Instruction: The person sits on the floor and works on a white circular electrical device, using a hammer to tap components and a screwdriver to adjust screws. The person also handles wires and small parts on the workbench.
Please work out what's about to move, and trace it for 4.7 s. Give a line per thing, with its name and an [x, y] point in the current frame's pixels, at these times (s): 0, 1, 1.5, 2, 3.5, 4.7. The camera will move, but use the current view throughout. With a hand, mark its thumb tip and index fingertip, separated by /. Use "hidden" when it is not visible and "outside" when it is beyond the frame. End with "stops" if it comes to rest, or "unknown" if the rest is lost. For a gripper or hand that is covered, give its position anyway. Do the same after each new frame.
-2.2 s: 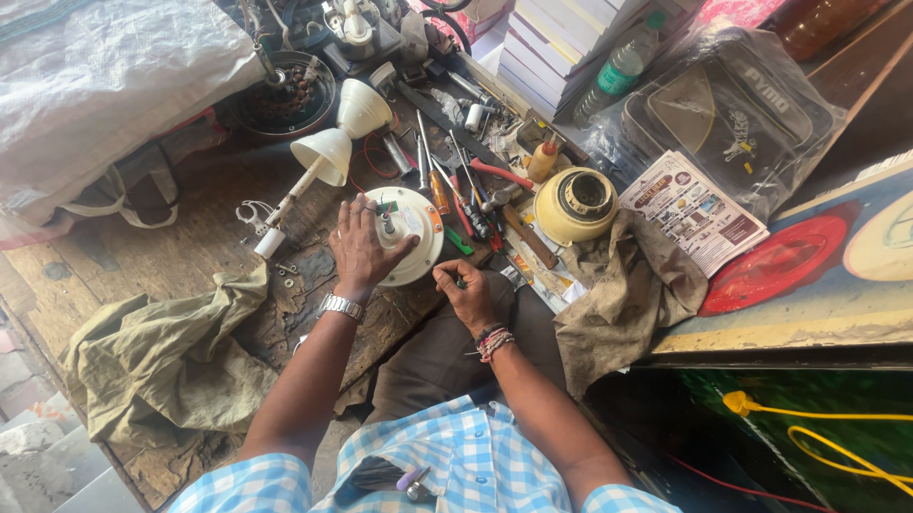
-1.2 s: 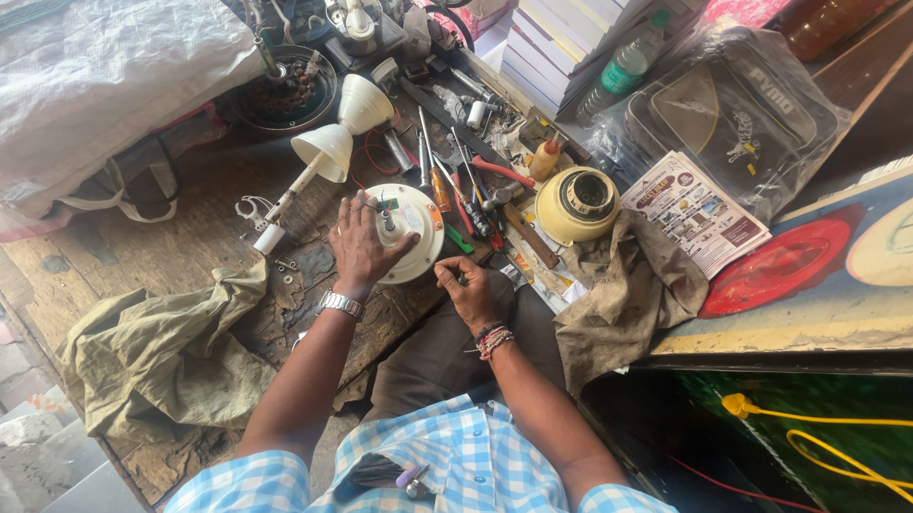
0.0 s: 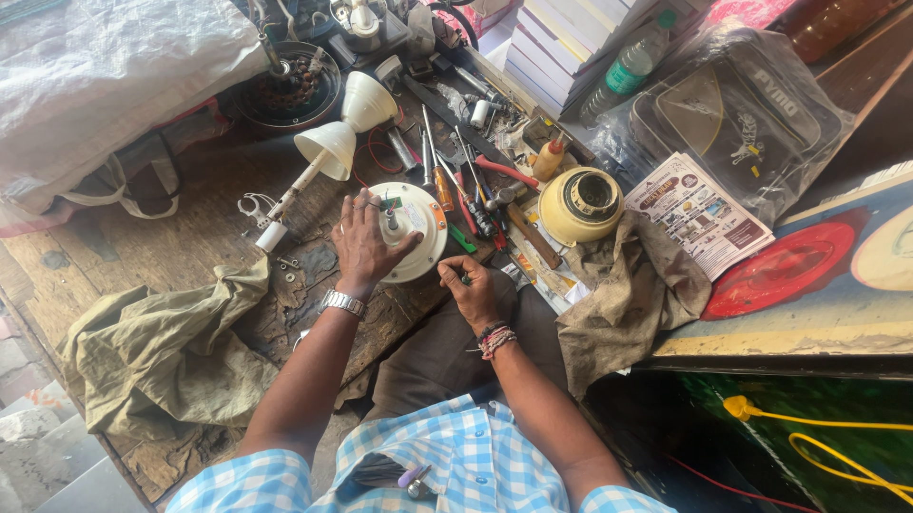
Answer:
left hand: [423, 236]/[377, 194] [422, 235]/[378, 193] [422, 235]/[377, 194] [422, 236]/[377, 194] [421, 236]/[378, 194] [383, 199]/[387, 199]

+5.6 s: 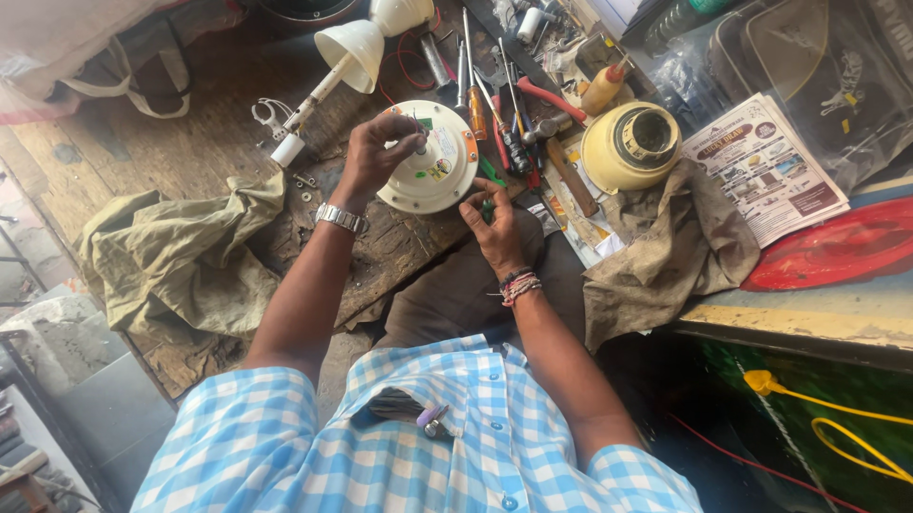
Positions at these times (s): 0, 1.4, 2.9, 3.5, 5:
small green-handled screwdriver: [485, 208] [440, 156] [434, 134] [441, 139] [431, 133]
right hand: [462, 206]/[473, 179] [441, 165]/[442, 149] [440, 145]/[436, 127] [439, 148]/[444, 140] [437, 144]/[440, 133]

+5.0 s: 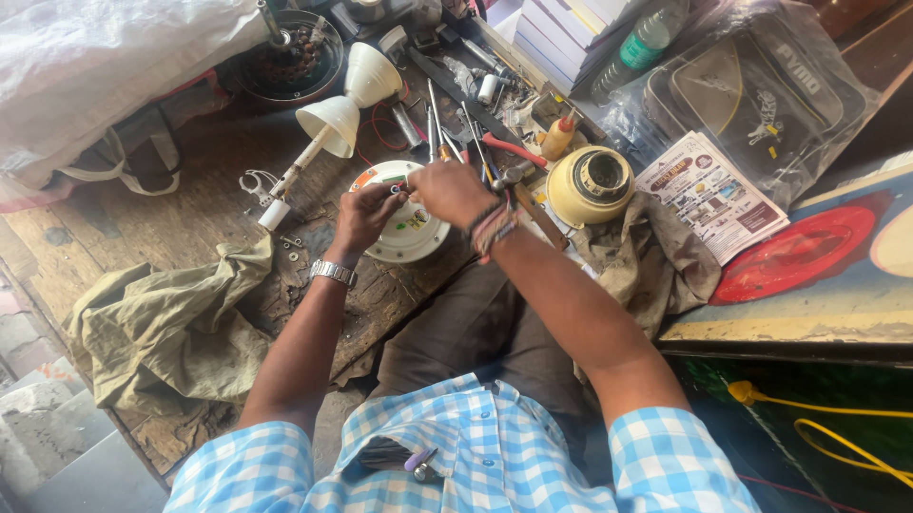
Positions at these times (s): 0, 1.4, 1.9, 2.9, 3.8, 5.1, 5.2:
small green-handled screwdriver: [408, 188] [410, 208] [432, 208] [420, 193] stops
right hand: [414, 197]/[416, 188] [410, 213]/[413, 211] [430, 209]/[431, 207] [397, 194]/[407, 203] [400, 194]/[402, 202] stops

